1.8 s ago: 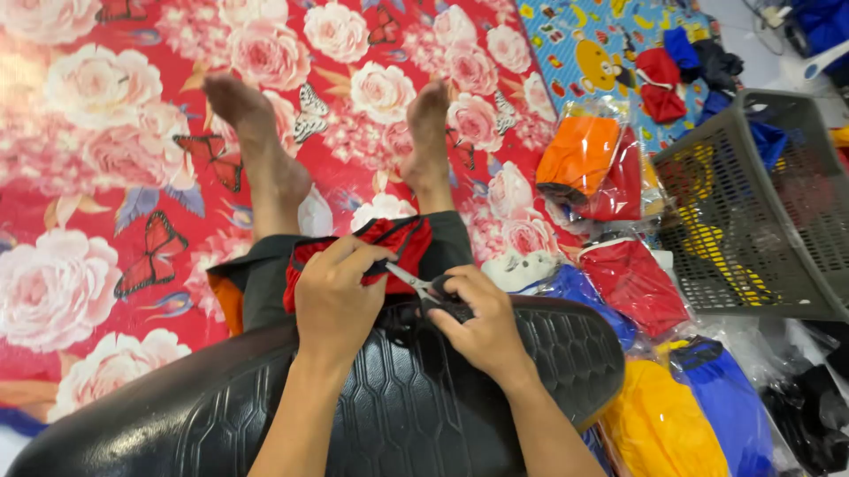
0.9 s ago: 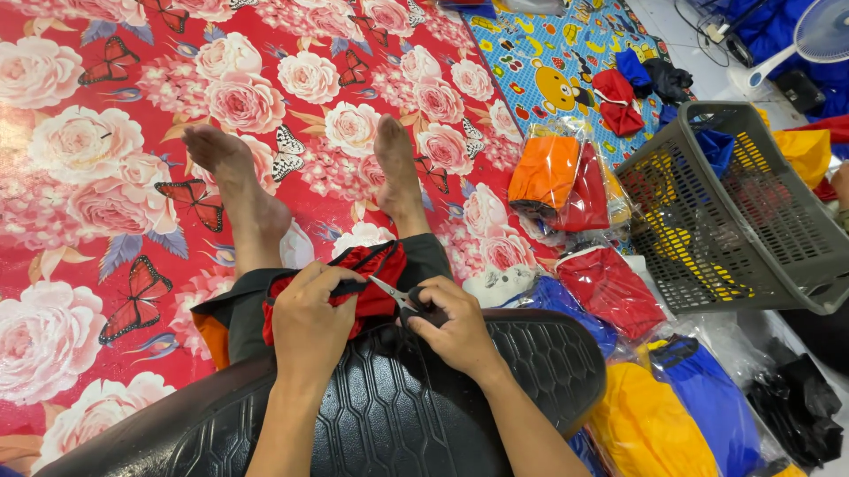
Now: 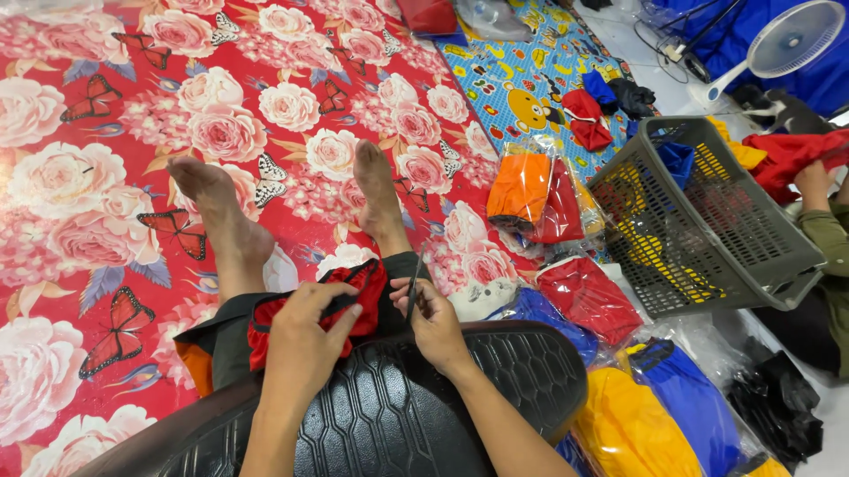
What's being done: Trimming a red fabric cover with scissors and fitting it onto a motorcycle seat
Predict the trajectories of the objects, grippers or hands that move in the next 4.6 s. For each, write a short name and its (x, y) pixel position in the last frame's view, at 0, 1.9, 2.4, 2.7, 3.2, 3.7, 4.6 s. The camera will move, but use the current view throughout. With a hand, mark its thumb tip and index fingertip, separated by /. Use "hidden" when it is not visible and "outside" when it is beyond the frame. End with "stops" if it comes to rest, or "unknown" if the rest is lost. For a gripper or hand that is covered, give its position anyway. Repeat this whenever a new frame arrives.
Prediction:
red fabric cover with black trim: (332, 298) (291, 343) (291, 343) (291, 343) (291, 343) (311, 319) (322, 320)
black-handled scissors: (414, 288) (348, 315) (343, 322) (353, 311) (364, 293) (384, 284) (355, 256)
right hand: (403, 299)/(394, 289) (345, 336)/(358, 335) (343, 343)/(352, 339) (347, 337)/(357, 339) (350, 320)/(354, 322) (368, 298)/(370, 302) (340, 280)/(350, 283)

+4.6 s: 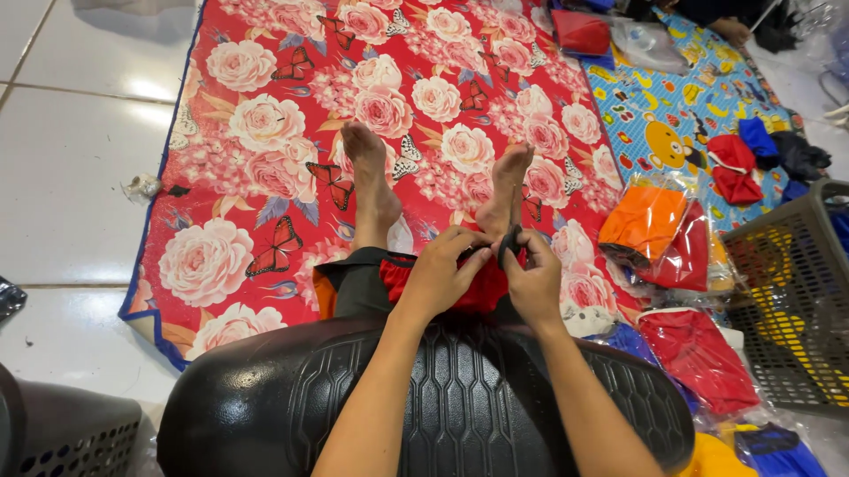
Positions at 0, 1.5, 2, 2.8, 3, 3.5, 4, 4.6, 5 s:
red fabric cover with black trim: (464, 278) (442, 256) (441, 259) (444, 267) (444, 264) (460, 256) (462, 245) stops
black-handled scissors: (512, 228) (491, 240) (487, 241) (484, 242) (488, 244) (513, 248) (511, 254) (503, 249) (498, 249)
left hand: (489, 254)/(493, 245) (426, 213)/(435, 214) (426, 226)/(435, 226) (436, 241)/(443, 234) (439, 232)/(446, 230) (442, 240)/(455, 227) (461, 240)/(460, 219) stops
right hand: (493, 246)/(501, 250) (485, 257)/(490, 262) (484, 261)/(488, 263) (481, 261)/(487, 264) (486, 262)/(490, 264) (510, 268)/(518, 257) (521, 282)/(530, 255) (516, 277)/(522, 249) (512, 277)/(520, 250)

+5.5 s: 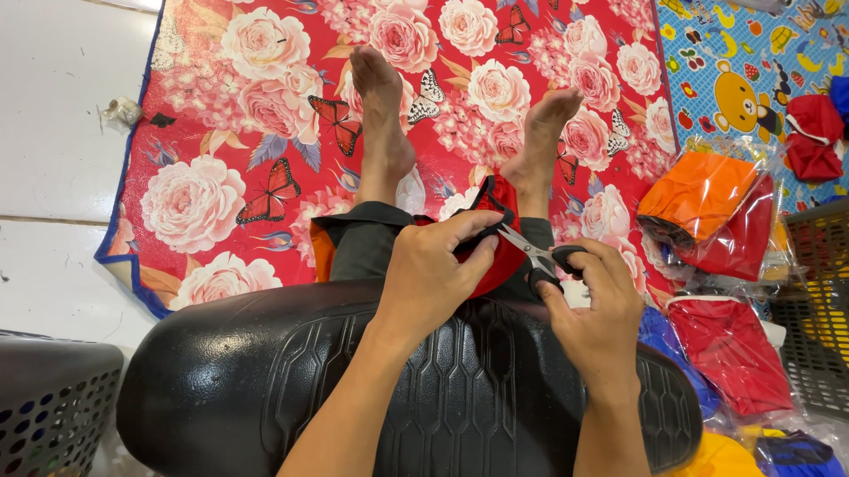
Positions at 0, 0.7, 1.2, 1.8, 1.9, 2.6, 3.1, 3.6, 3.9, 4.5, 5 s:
right hand: (546, 288)/(560, 258) (529, 269)/(553, 259) (527, 268)/(551, 261) (525, 267)/(549, 261) (527, 265)/(551, 260) (531, 261)/(551, 251) (532, 259)/(553, 250) (525, 263)/(546, 255) (525, 261)/(545, 254) stops

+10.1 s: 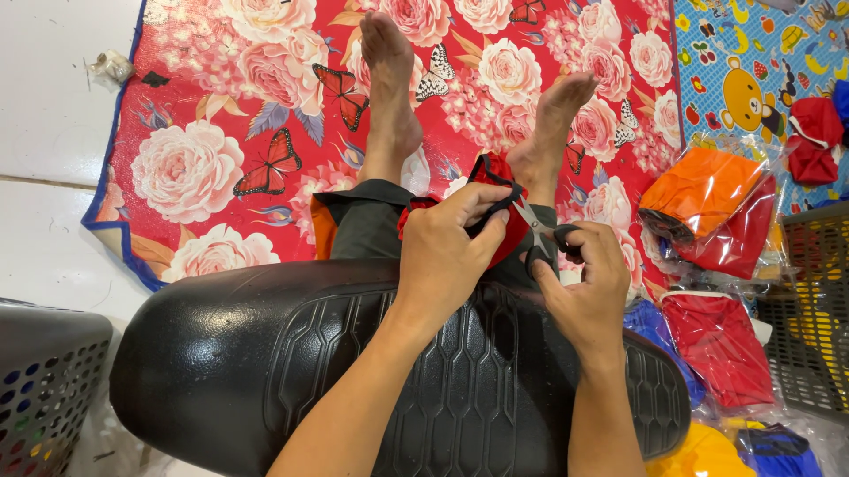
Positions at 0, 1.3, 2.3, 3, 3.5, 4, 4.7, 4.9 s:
red fabric cover with black trim: (490, 212) (490, 214) (493, 213) (477, 220) (478, 236) (493, 231) (508, 240) (509, 240)
black-handled scissors: (539, 229) (539, 232) (539, 228) (562, 225) (573, 227) (590, 260) (665, 298) (665, 297)
left hand: (499, 218)/(509, 196) (497, 224)/(507, 201) (497, 221)/(510, 200) (511, 208)/(505, 201) (482, 182)/(508, 221) (532, 239)/(498, 283) (535, 278)/(548, 255) (534, 293)/(548, 263)
right hand: (531, 254)/(556, 241) (531, 250)/(555, 244) (529, 245)/(554, 244) (527, 245)/(519, 224) (543, 240)/(529, 227) (558, 263)/(561, 240) (621, 294)/(625, 256) (622, 291)/(628, 257)

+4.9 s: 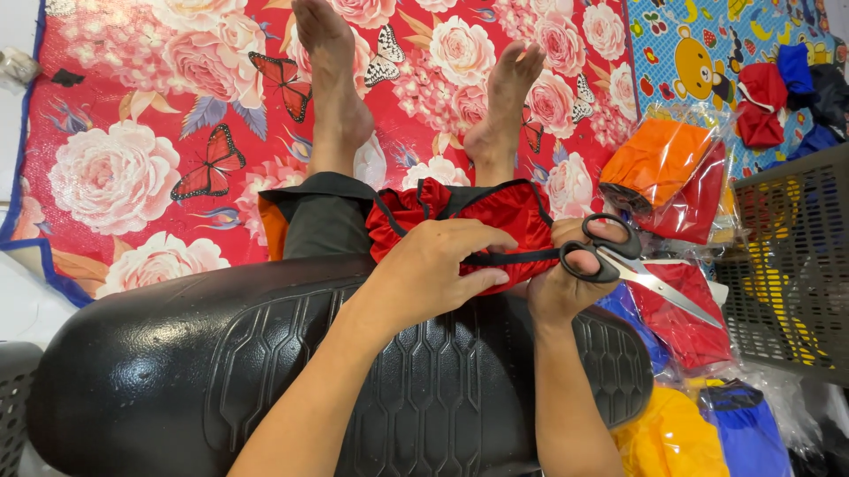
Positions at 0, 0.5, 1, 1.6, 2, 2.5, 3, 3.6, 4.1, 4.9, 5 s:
red fabric cover with black trim: (470, 225) (458, 223) (451, 223) (447, 225) (445, 222) (444, 209) (450, 211) (442, 212) (437, 209) (428, 214) (427, 214)
black-handled scissors: (627, 268) (607, 231) (583, 216) (563, 204) (577, 201) (531, 205) (546, 200) (526, 219) (532, 213) (506, 217) (507, 216)
left hand: (499, 277)/(510, 245) (510, 265)/(515, 233) (521, 266)/(525, 225) (513, 264)/(531, 238) (509, 252)/(512, 222) (495, 221)/(490, 179) (486, 215)/(479, 180) (467, 196)/(467, 177) (464, 194)/(467, 179) (462, 197)/(471, 183) (462, 199)/(472, 184)
right hand: (584, 266)/(590, 231) (563, 230)/(564, 210) (526, 213)/(537, 203) (521, 215)/(518, 211) (542, 201)/(538, 194) (502, 223)/(511, 210) (510, 224)/(522, 209) (498, 242)/(522, 228) (496, 238)/(535, 225) (494, 244)/(518, 228) (495, 245)/(519, 228)

